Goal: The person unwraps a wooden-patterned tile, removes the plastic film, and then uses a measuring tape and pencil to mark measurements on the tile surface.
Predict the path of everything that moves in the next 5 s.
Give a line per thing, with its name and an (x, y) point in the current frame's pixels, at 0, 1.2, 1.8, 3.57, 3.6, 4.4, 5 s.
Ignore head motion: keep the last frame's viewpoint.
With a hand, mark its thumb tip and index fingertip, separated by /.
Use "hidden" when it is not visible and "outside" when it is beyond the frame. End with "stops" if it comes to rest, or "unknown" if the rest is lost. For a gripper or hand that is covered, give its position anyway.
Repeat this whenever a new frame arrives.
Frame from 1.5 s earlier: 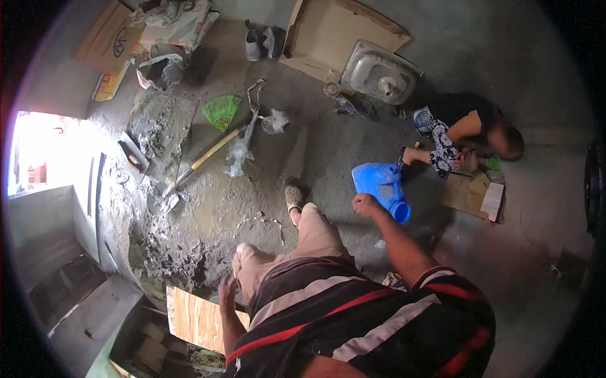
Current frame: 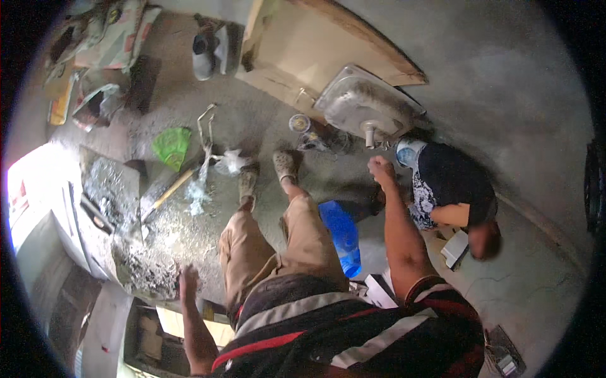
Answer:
stainless steel sink: (369, 104) (346, 128) (342, 119) (137, 44) (138, 51) (181, 35) (175, 39)
left hand: (184, 275)/(183, 268) (214, 251)/(214, 247) (218, 249)/(217, 243) (187, 274)/(188, 270) (192, 275)/(192, 272) (211, 226)/(216, 228) (203, 211)/(207, 214)
right hand: (361, 159)/(362, 158) (339, 131)/(341, 126) (347, 109)/(354, 108) (124, 7)/(140, 11) (123, 8)/(138, 11) outside (162, 5)/outside

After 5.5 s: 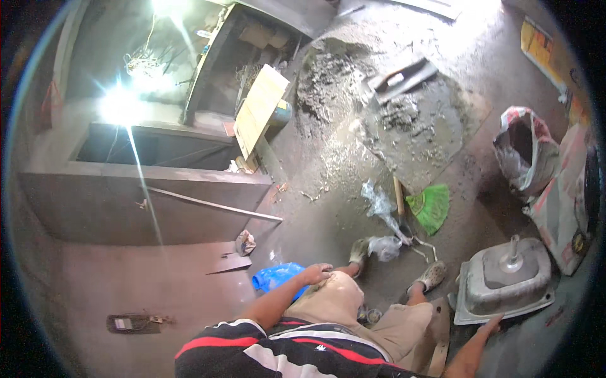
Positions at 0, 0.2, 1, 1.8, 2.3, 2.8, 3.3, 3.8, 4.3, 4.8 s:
stainless steel sink: (505, 281) (498, 280) (511, 270) stops
left hand: (331, 276)/(331, 267) (320, 265)/(321, 257) (274, 267)/(277, 264) (282, 290)/(288, 292) (244, 237)/(248, 238) (233, 213)/(238, 216) (225, 169)/(228, 169) (219, 169)/(222, 171) (215, 161)/(217, 164) (217, 155)/(220, 156)
right hand: (503, 310)/(496, 319) (490, 306)/(487, 314) (387, 276)/(394, 273) (291, 208)/(300, 204) (274, 156)/(281, 157) (264, 139)/(267, 142) (234, 141)/(235, 143) (250, 132)/(253, 130) (244, 116)/(248, 114) (226, 125)/(231, 126)

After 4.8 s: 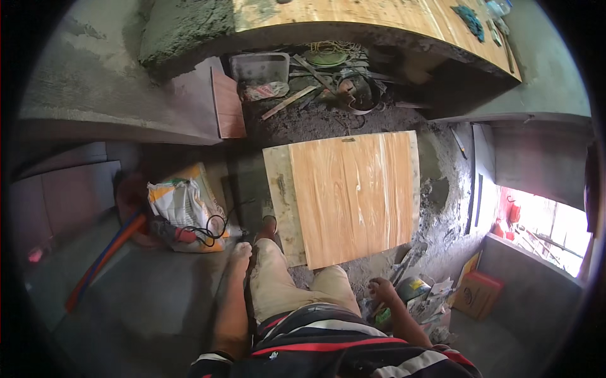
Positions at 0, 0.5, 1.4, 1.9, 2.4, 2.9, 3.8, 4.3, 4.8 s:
left hand: (250, 247)/(250, 246) (239, 257)/(240, 258) (257, 257)/(252, 254) (273, 222)/(269, 218) (261, 233)/(258, 227) (311, 264)/(304, 257) (310, 308)/(307, 306) (347, 288)/(344, 285) (408, 260)/(403, 260)
right hand: (373, 284)/(371, 283) (365, 267)/(365, 267) (367, 278)/(367, 277) (368, 289)/(368, 288) (376, 292)/(375, 290) (381, 295)/(382, 293) (410, 309)/(410, 308) (438, 295)/(437, 296) (448, 282)/(446, 283)

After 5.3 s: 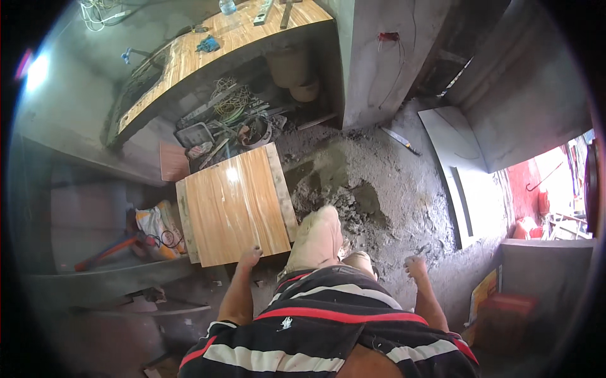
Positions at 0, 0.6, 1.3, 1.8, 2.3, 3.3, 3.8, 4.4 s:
roll of masking tape: hidden (202, 20) (240, 11) (277, 6) (301, 167) (256, 262) (253, 282) (248, 287)
left hand: (262, 250)/(260, 249) (269, 55)/(265, 53) (250, 7)/(249, 9) (284, 20)/(285, 20) (301, 171)/(303, 173) (264, 259)/(271, 258) (261, 282)/(261, 279) (252, 281)/(255, 278)
right hand: (408, 260)/(406, 261) (413, 233)/(410, 235) (391, 154)/(391, 159) (408, 244)/(406, 245) (425, 243)/(423, 245) (368, 253)/(371, 255) (404, 248)/(406, 249) (346, 195)/(350, 195)

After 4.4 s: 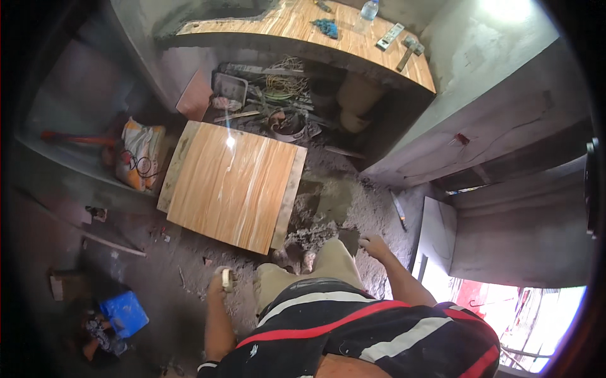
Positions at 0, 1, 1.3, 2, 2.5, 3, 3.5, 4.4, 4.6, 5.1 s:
roll of masking tape: (226, 279) (266, 259) (280, 252) (220, 304) (289, 367) (255, 374) (163, 329) (132, 223) (139, 206) (193, 316)
yellow pencil: hidden hidden (363, 24) (428, 31) (223, 152) (197, 200) (177, 243) (149, 235) (159, 221) (207, 314)
left hand: (226, 271)/(230, 270) (260, 283)/(252, 284) (270, 275)/(269, 271) (220, 307)/(225, 301) (306, 350)/(307, 345) (267, 358)/(265, 355) (179, 329)/(180, 327) (154, 249)/(155, 244) (142, 231)/(147, 229) (130, 212)/(132, 212)
right hand: (361, 242)/(361, 243) (381, 25)/(381, 26) (369, 30)/(364, 25) (415, 41)/(421, 41) (224, 163)/(226, 159) (202, 228)/(207, 224) (178, 249)/(181, 243) (142, 245)/(150, 242) (151, 225)/(158, 223) (197, 318)/(202, 321)

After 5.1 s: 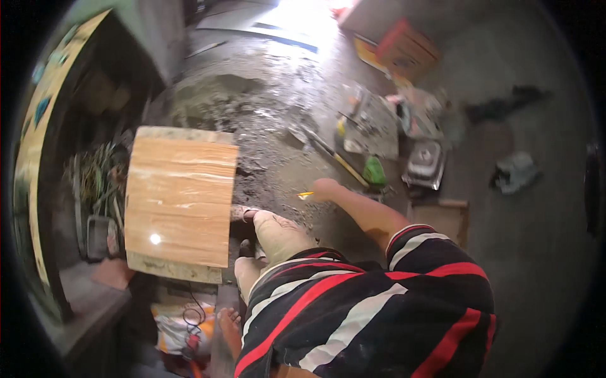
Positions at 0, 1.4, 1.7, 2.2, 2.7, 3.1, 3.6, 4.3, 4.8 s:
roll of masking tape: (306, 197) hidden (401, 272) (439, 226) (441, 200) (449, 193) hidden hidden hidden
yellow pencil: (307, 194) (394, 271) (402, 266) (441, 224) (426, 191) hidden hidden hidden hidden
left hand: (225, 309)/(226, 308) (275, 238)/(269, 237) (307, 226)/(301, 225) (436, 223)/(429, 214) (425, 177)/(422, 179) (370, 210)/(369, 210) (412, 245)/(410, 248) (411, 222)/(405, 224) (415, 221)/(410, 223)
right hand: (314, 203)/(318, 199) (393, 276)/(391, 281) (402, 272)/(400, 275) (442, 226)/(436, 228) (442, 197)/(439, 194) (447, 190)/(446, 189) (441, 185)/(442, 188) (429, 170)/(427, 172) (444, 187)/(442, 191)

